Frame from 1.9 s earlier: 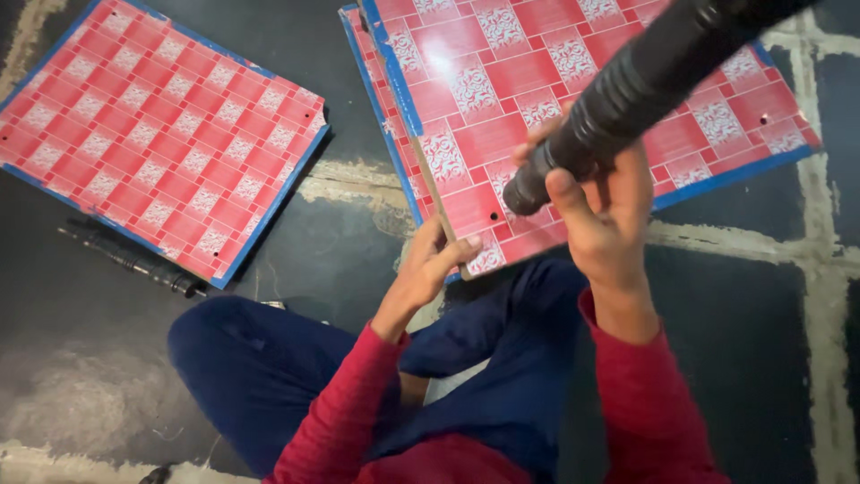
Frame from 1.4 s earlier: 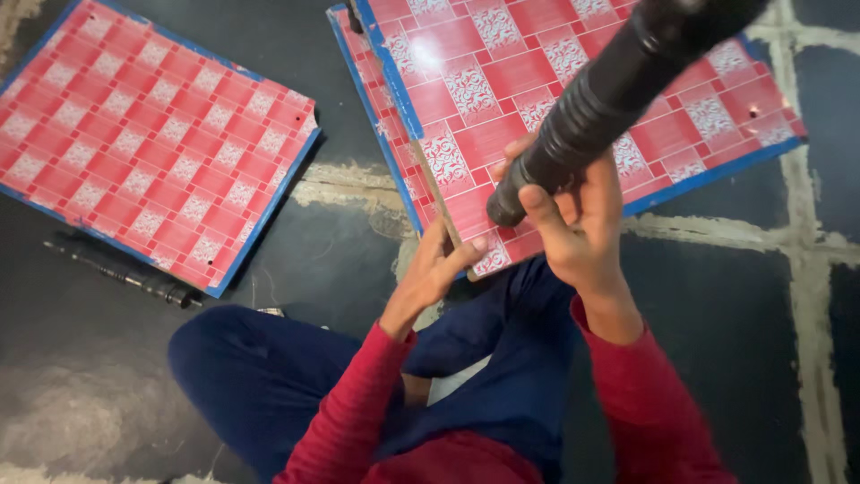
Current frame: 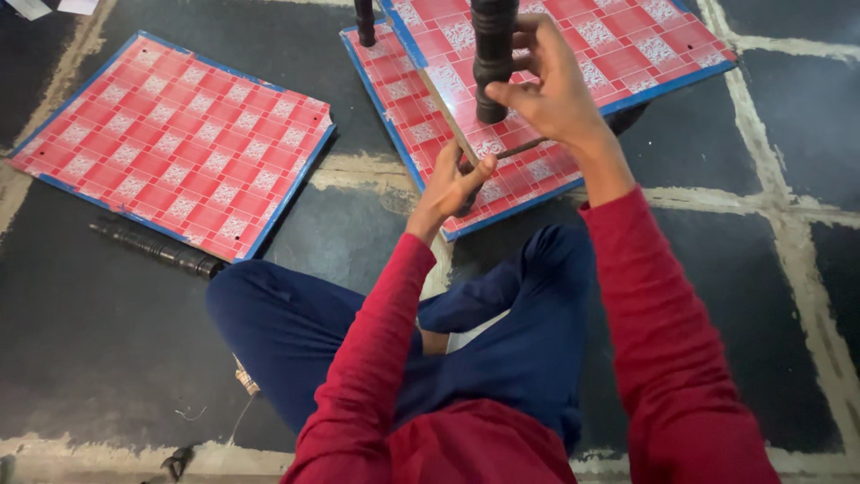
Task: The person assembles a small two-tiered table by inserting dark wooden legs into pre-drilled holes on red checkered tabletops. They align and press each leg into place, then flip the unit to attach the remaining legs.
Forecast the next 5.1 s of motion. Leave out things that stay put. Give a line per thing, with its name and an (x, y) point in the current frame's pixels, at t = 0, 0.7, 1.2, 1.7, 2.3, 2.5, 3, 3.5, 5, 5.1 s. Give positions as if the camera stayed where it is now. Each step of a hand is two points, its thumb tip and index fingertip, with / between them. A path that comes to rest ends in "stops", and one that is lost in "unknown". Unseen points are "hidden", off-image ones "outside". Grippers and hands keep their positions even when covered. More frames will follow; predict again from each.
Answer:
dark turned wooden table leg: (493, 27) (514, 37) (526, 36) (524, 41) (508, 38) (516, 39) (519, 33) (536, 34) stops
left hand: (494, 158)/(483, 140) (491, 160)/(481, 141) (489, 162)/(480, 142) (490, 162)/(480, 147) (490, 161)/(477, 146) (489, 161)/(478, 145) (487, 160)/(479, 149) (479, 159)/(483, 135) (454, 125)/(473, 145) (454, 125)/(472, 145)
right hand: (487, 92)/(504, 31) (492, 95)/(505, 40) (487, 92)/(504, 46) (479, 92)/(495, 49) (487, 90)/(497, 45) (478, 90)/(496, 34) (484, 87)/(498, 34) (482, 86)/(504, 43) (488, 78)/(511, 28) (493, 73)/(513, 22)

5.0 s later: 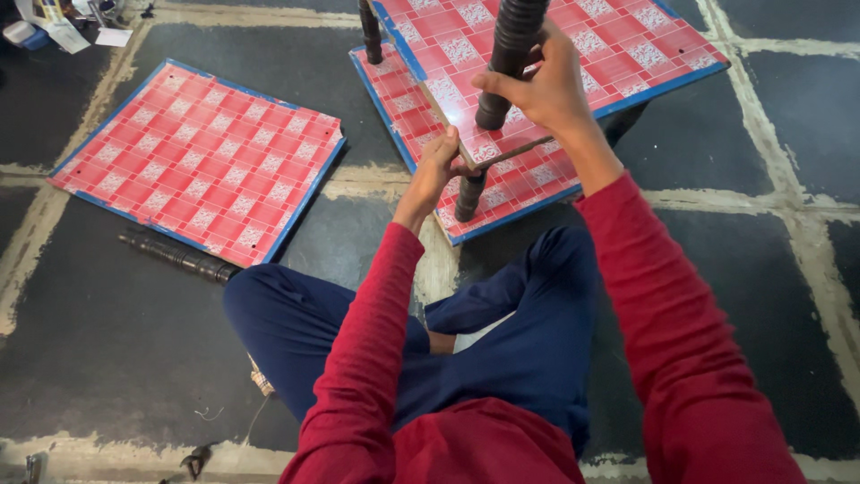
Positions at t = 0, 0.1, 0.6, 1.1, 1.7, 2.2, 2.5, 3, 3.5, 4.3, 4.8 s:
dark turned wooden table leg: (516, 35) (516, 35) (524, 29) (525, 30) (510, 31) (509, 34) (513, 36) (511, 34) (509, 35) (516, 26) (518, 18)
right hand: (478, 79)/(497, 33) (482, 74)/(498, 27) (493, 77)/(507, 25) (491, 80)/(505, 18) (493, 80)/(502, 26) (498, 75)/(509, 26) (480, 74)/(501, 26) (476, 74)/(501, 25) (472, 74)/(503, 16) (496, 80)/(505, 24) (492, 79)/(502, 23)

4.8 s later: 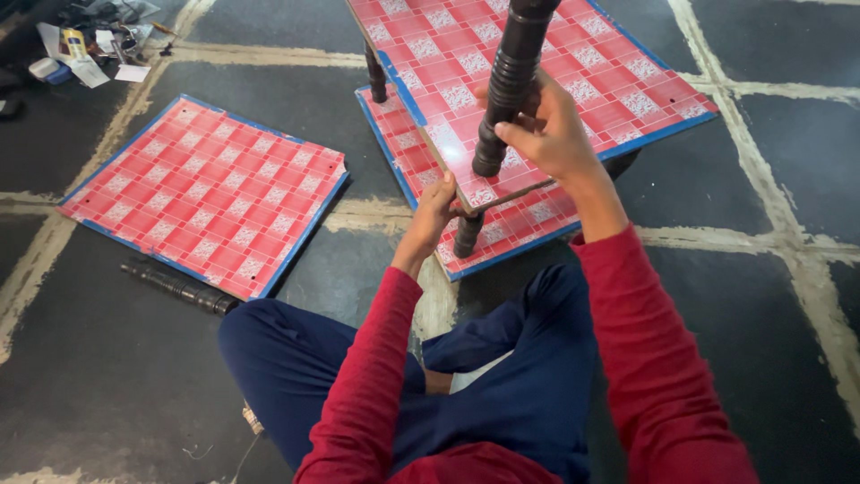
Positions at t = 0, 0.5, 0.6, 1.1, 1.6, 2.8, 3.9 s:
right hand: (490, 130)/(498, 81) (489, 130)/(498, 85) (494, 133)/(499, 89) (490, 136)/(494, 93) (485, 142)/(494, 95) (490, 137)/(489, 101) (489, 137)/(494, 92)

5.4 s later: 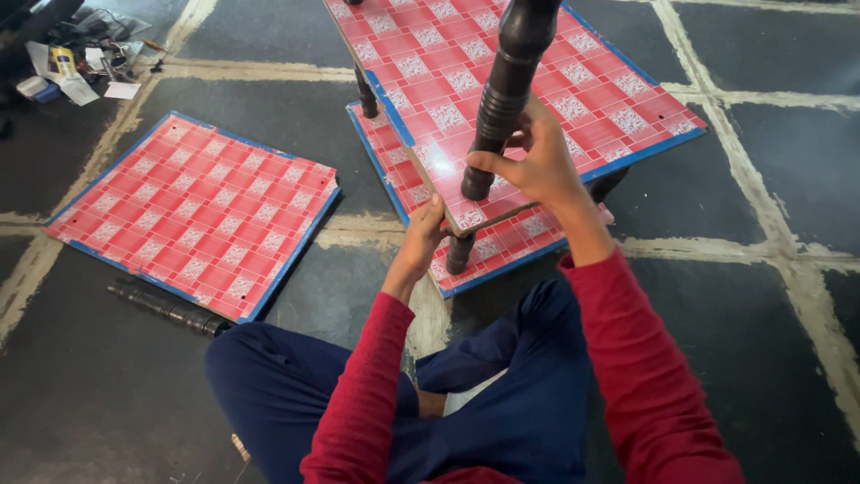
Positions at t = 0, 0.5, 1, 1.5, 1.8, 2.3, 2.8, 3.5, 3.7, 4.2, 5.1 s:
dark turned wooden table leg: (504, 97) (498, 98) (497, 101) (494, 100) (492, 101) (498, 99) (502, 94) (497, 69) (503, 79) (505, 90) (497, 89)
left hand: (434, 197)/(461, 203) (435, 197)/(461, 203) (434, 196)/(460, 204) (435, 195)/(459, 207) (433, 194)/(457, 206) (434, 195)/(460, 207) (434, 196)/(459, 203) (566, 19)/(530, 3) (565, 25)/(554, 15) (587, 17)/(555, 8) (570, 19)/outside
right hand: (469, 160)/(485, 111) (464, 160)/(481, 114) (466, 165)/(479, 119) (462, 158)/(482, 113) (471, 158)/(477, 116) (476, 160)/(479, 123) (478, 161)/(481, 123) (467, 175)/(456, 163) (463, 186)/(455, 170) (460, 191)/(453, 171) (457, 194)/(451, 178)

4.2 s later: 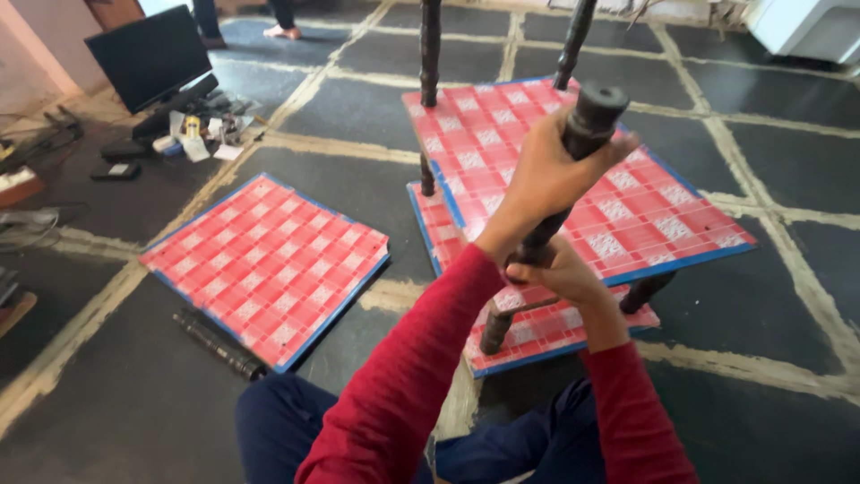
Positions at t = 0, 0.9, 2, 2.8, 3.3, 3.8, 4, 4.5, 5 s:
left hand: (632, 145)/(605, 135) (617, 145)/(594, 127) (607, 136)/(582, 119) (615, 129)/(584, 137) (610, 125)/(577, 131) (614, 138)/(587, 138) (615, 136)/(591, 141) (623, 137)/(593, 140) (622, 143)/(595, 134)

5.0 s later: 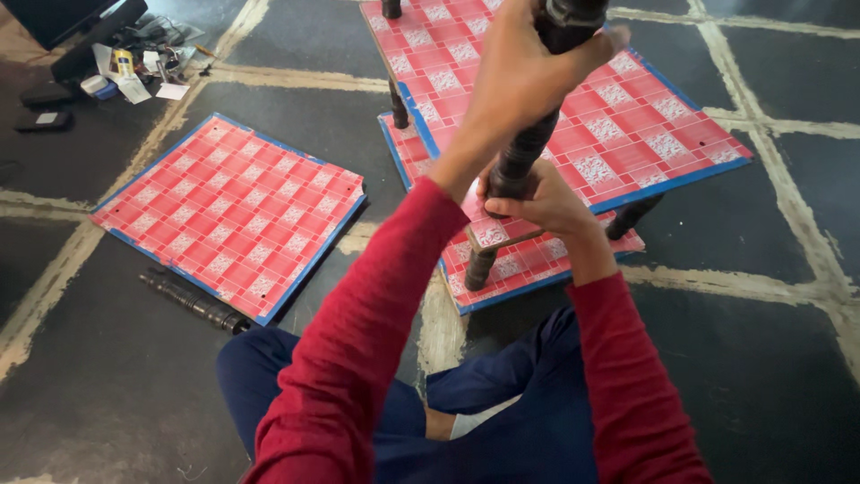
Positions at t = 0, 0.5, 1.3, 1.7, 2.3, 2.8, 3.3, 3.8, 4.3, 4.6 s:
left hand: (619, 39)/(586, 30) (616, 54)/(586, 55) (608, 38)/(569, 30) (594, 68)/(573, 61) (603, 52)/(579, 67) (610, 29)/(586, 54) (602, 22)/(576, 46) (611, 26)/(582, 31) (610, 53)/(587, 45) (630, 30)/(583, 51)

